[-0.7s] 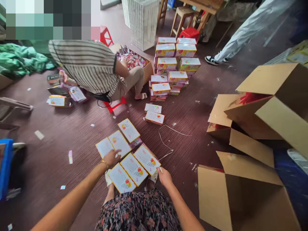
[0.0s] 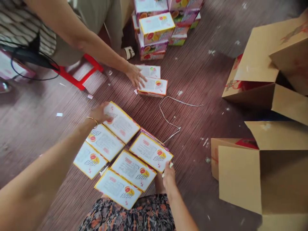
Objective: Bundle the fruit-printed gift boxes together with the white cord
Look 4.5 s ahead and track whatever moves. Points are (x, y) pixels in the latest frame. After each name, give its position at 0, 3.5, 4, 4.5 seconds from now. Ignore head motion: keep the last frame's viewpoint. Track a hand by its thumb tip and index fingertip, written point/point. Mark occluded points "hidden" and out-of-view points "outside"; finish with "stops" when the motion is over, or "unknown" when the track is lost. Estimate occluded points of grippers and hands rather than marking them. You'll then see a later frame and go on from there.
yellow-topped bunch of fruit gift boxes: (90, 160) hidden (110, 125) (110, 125)
yellow-topped bunch of fruit gift boxes: (118, 189) (159, 162) (159, 159) (161, 160)
small pale utility knife: (171, 165) hidden (198, 171) (199, 162)
right hand: (166, 160)/(164, 160) (170, 155)/(160, 154) (193, 165)/(187, 159) (191, 156)/(182, 157)

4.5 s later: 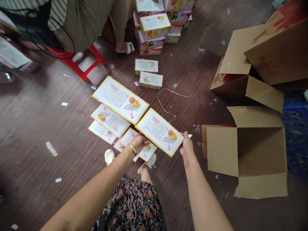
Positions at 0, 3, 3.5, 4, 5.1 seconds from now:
orange-topped bunch of fruit gift boxes: (102, 132) (85, 153) (90, 139) (96, 124) (96, 124)
orange-topped bunch of fruit gift boxes: (124, 150) hidden (143, 151) (141, 158) (141, 158)
small pale utility knife: (190, 136) hidden (172, 163) (182, 142) (141, 114)
left hand: (148, 141)/(149, 134) (78, 132)/(83, 136) unknown

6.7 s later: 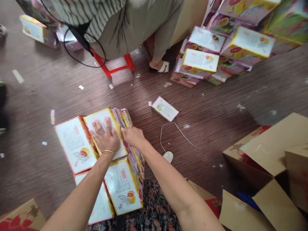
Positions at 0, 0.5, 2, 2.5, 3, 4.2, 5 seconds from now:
small pale utility knife: (122, 129) (120, 113) (137, 119) (142, 122) (139, 132) (131, 154) hidden
left hand: (113, 129)/(107, 119) (112, 129)/(105, 118) (110, 133)/(101, 119) (109, 133)/(99, 119) unknown
right hand: (122, 133)/(124, 138) (122, 115)/(123, 120) (139, 123)/(140, 127) (140, 122)/(141, 126) (139, 132)/(140, 135) (132, 155)/(130, 158) unknown

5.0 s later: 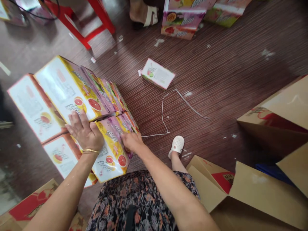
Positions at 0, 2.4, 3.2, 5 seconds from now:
small pale utility knife: hidden hidden (84, 157) (89, 135)
left hand: (93, 123)/(81, 112) (95, 128)/(79, 114) (79, 148)/(93, 139) (86, 135)/(92, 137)

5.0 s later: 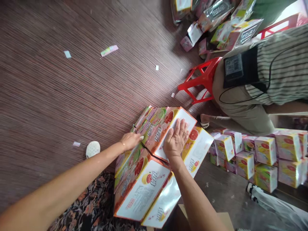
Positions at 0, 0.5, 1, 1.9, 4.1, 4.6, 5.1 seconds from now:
small pale utility knife: (141, 138) (144, 132) (139, 131) (143, 110) hidden hidden hidden
left hand: (142, 136)/(138, 140) (145, 132)/(142, 133) (140, 131)/(137, 132) (144, 108)/(141, 110) (131, 167)/(129, 169) (130, 155)/(128, 158) (131, 148)/(131, 150)
right hand: (173, 129)/(179, 119) (174, 131)/(182, 120) (175, 132)/(183, 120) (177, 133)/(183, 119) (148, 174)/(158, 160) unknown

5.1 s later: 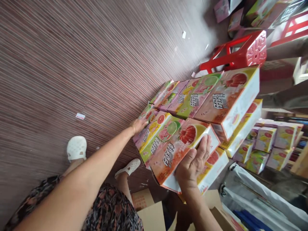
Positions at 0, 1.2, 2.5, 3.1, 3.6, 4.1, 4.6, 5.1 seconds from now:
yellow-topped bunch of fruit gift boxes: (244, 127) (244, 127) (244, 127) (244, 127) (239, 111) (240, 108) (253, 97) hidden
yellow-topped bunch of fruit gift boxes: (212, 170) (212, 170) (212, 170) (214, 159) (195, 155) (199, 153) (212, 141) (213, 140)
orange-topped bunch of fruit gift boxes: (231, 103) (231, 103) (231, 103) (231, 103) (224, 81) (228, 77) (241, 65) hidden
orange-topped bunch of fruit gift boxes: (184, 154) (184, 154) (184, 154) (180, 133) (151, 125) (155, 121) (178, 109) (188, 109)
small pale utility knife: hidden (132, 127) hidden hidden (213, 99) (215, 96) (226, 82) hidden
left hand: (146, 125)/(144, 127) (134, 125)/(130, 127) unknown
right hand: (192, 150)/(204, 136) (188, 152)/(203, 137) (184, 188)/(187, 176) (176, 161)/(191, 152) (155, 136)/(181, 136) (161, 132)/(184, 135) (181, 116)/(200, 123) (191, 120)/(202, 121)

